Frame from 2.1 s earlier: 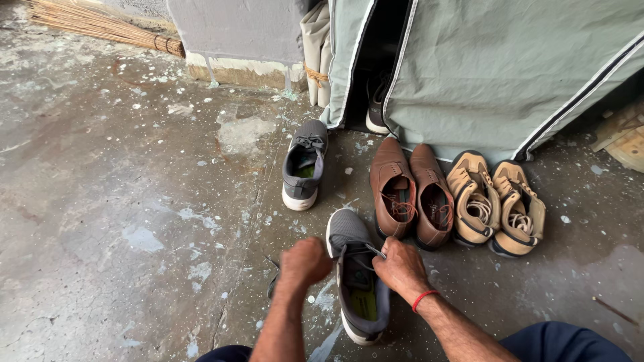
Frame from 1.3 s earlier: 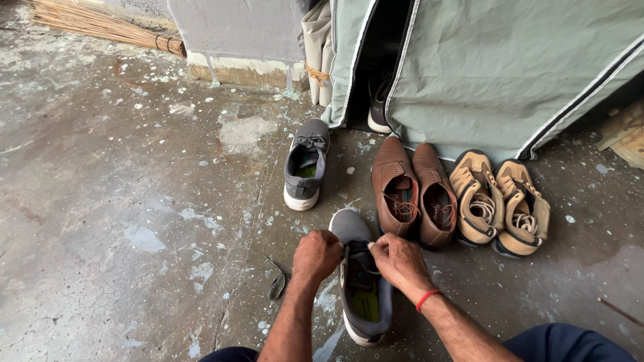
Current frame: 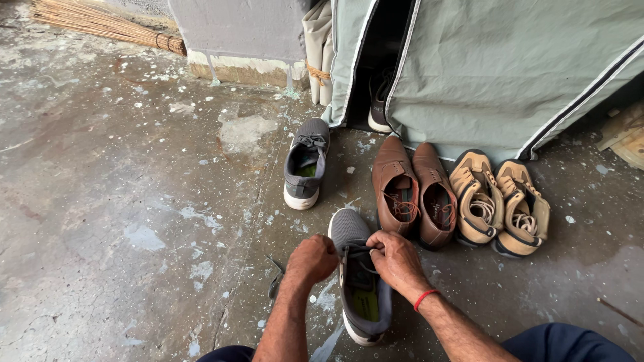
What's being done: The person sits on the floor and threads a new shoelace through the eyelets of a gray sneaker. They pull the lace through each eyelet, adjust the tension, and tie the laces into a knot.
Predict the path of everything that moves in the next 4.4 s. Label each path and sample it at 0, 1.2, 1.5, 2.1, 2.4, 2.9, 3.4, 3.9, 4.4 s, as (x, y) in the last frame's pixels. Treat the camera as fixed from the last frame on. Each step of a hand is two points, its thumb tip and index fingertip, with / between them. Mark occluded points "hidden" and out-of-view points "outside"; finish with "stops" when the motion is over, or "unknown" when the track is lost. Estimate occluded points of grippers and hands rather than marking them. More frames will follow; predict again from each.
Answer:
left hand: (333, 258)/(334, 256) (340, 248)/(343, 245) (344, 247)/(345, 244) (340, 248)/(340, 242) (342, 248)/(347, 237) (344, 248)/(347, 238) (342, 248)/(346, 241) (344, 249)/(347, 243) (337, 256)/(341, 250)
right hand: (374, 253)/(371, 246) (360, 253)/(361, 244) (358, 247)/(358, 242) (369, 257)/(371, 238) (372, 256)/(375, 244) (372, 253)/(378, 247) (374, 249)/(374, 244) (366, 251)/(364, 242) (368, 244)/(370, 246)

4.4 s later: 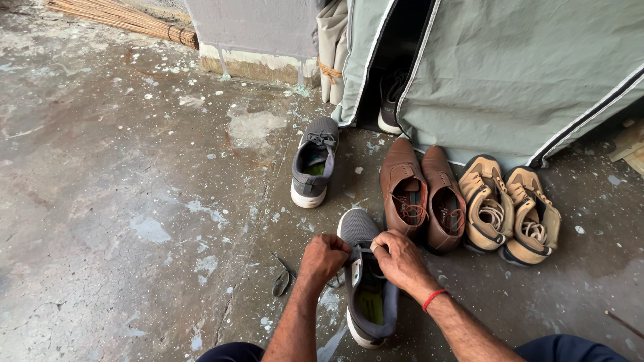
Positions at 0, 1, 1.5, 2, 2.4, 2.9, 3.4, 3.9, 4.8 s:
dark gray shoelace: (358, 249) (372, 252) (374, 248) (373, 249) (369, 248) stops
left hand: (343, 258)/(347, 252) (368, 253)/(367, 247) (368, 250)/(366, 247) (366, 247)/(364, 242) (353, 244)/(353, 246) (352, 257)/(350, 255) (353, 257)/(349, 256) (345, 254)/(343, 255) (357, 265)/(346, 253)
right hand: (375, 248)/(377, 249) (382, 241)/(375, 245) (382, 251)/(381, 244) (383, 249)/(378, 252) (390, 251)/(382, 250) (386, 254)/(380, 252) (383, 252)/(378, 251) (387, 250)/(382, 249) (381, 261)/(388, 247)

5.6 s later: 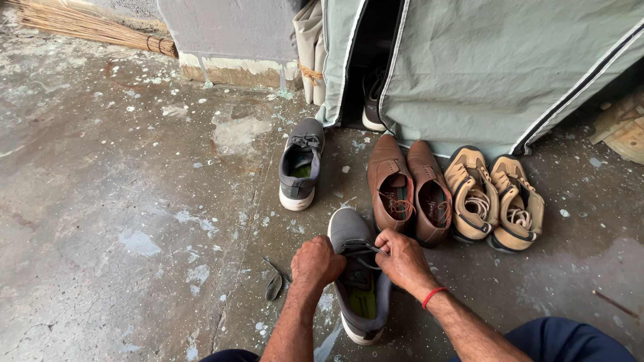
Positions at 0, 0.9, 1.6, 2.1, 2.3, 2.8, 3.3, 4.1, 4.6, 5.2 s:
dark gray shoelace: (354, 250) (354, 248) (354, 248) (367, 245) stops
left hand: (334, 261)/(326, 252) (343, 250)/(335, 250) (335, 252)/(334, 249) (361, 254)/(362, 247) (362, 254)/(363, 248) (361, 257)/(362, 248) (363, 253)/(363, 249) (360, 257)/(360, 244) stops
right hand: (380, 255)/(380, 244) (368, 243)/(367, 248) (372, 244)/(371, 244) (373, 245)/(372, 245) (373, 245)/(372, 245) (372, 244)/(369, 243) (373, 243)/(370, 243) (369, 257)/(367, 242) (371, 247)/(371, 247) (372, 248)/(370, 248)

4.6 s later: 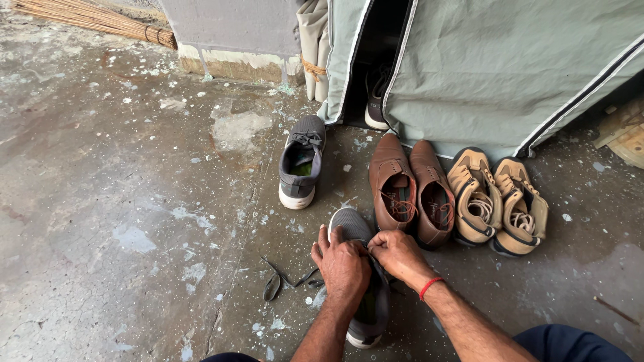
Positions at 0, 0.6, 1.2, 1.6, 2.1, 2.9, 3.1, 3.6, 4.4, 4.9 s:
gray sneaker with white sole: (367, 281) (366, 279) (366, 277) (367, 278) (367, 278) (367, 278) (365, 277) (351, 276) (348, 270) (353, 273)
dark gray shoelace: (366, 249) (368, 248) (369, 248) (369, 247) (368, 247) (367, 248) (364, 249) (358, 251) (353, 243) (310, 274)
left hand: (359, 259)/(362, 251) (361, 259)/(362, 248) (364, 256)/(368, 249) (364, 256)/(365, 249) (363, 256)/(362, 248) (357, 260)/(358, 248) (352, 268)/(362, 250) (333, 257)/(346, 250) (363, 266)/(357, 253) (361, 244)/(360, 244)
right hand: (372, 248)/(372, 248) (372, 249)/(371, 249) (372, 248)/(372, 248) (374, 249)/(372, 250) (372, 250)/(371, 249) (375, 251)/(372, 251) (373, 248)/(373, 252) (368, 268)/(370, 259) (368, 263)/(369, 258) (367, 262)/(369, 258)

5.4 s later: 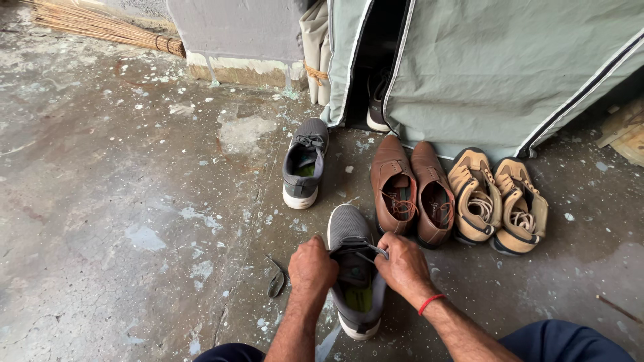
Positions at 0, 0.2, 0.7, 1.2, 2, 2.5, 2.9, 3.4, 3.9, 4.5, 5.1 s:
dark gray shoelace: (352, 248) (351, 249) (351, 248) (347, 246) (346, 249) (331, 245) (326, 235) (323, 223) (316, 217) (329, 209) (331, 208)
left hand: (322, 261)/(319, 251) (320, 263)/(315, 253) (326, 264)/(318, 263) (339, 267)/(329, 270) (339, 252)/(330, 258) (325, 232)/(315, 242) (322, 212)/(315, 226) (317, 206)/(311, 211) (300, 191)/(295, 196) (317, 200)/(325, 207) (330, 205)/(336, 220)
right hand: (381, 256)/(384, 251) (384, 255)/(385, 249) (385, 254)/(387, 249) (379, 257)/(383, 252) (372, 255)/(376, 246) (345, 245)/(338, 240) (333, 248)/(333, 247) (329, 238)/(329, 238) (320, 221)/(323, 228) (318, 178)/(318, 189) (326, 176)/(318, 189)

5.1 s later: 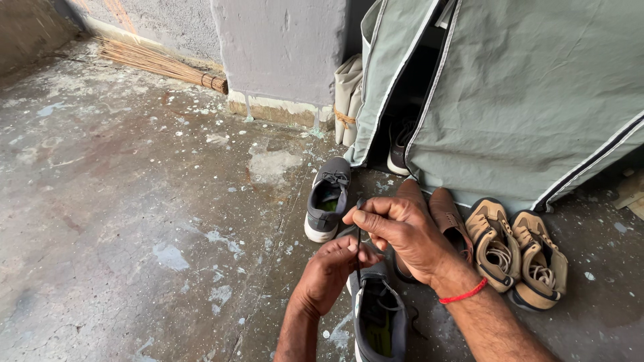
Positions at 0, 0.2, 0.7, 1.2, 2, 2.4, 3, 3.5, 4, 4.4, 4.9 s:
dark gray shoelace: (358, 244) (358, 239) (365, 219) (355, 240) (364, 250) (341, 242) (363, 248) (357, 242) (357, 238) (354, 239) (387, 269)
left hand: (356, 241)/(361, 256) (357, 243)/(361, 251) (354, 217)/(358, 227) (353, 239)/(351, 244) (356, 244)/(353, 252) (339, 229)/(336, 236) (356, 244)/(353, 249) (334, 228)/(333, 234) (323, 224)/(325, 228) (306, 226)/(306, 229) (378, 258)/(385, 251)
right hand: (358, 214)/(348, 225) (363, 215)/(351, 226) (387, 209)/(375, 215) (390, 279)/(387, 284) (379, 250)/(373, 266) (389, 248)/(379, 256) (381, 251)/(372, 270) (400, 261)/(387, 274) (420, 265)/(415, 281) (436, 262)/(431, 278) (398, 269)/(397, 277)

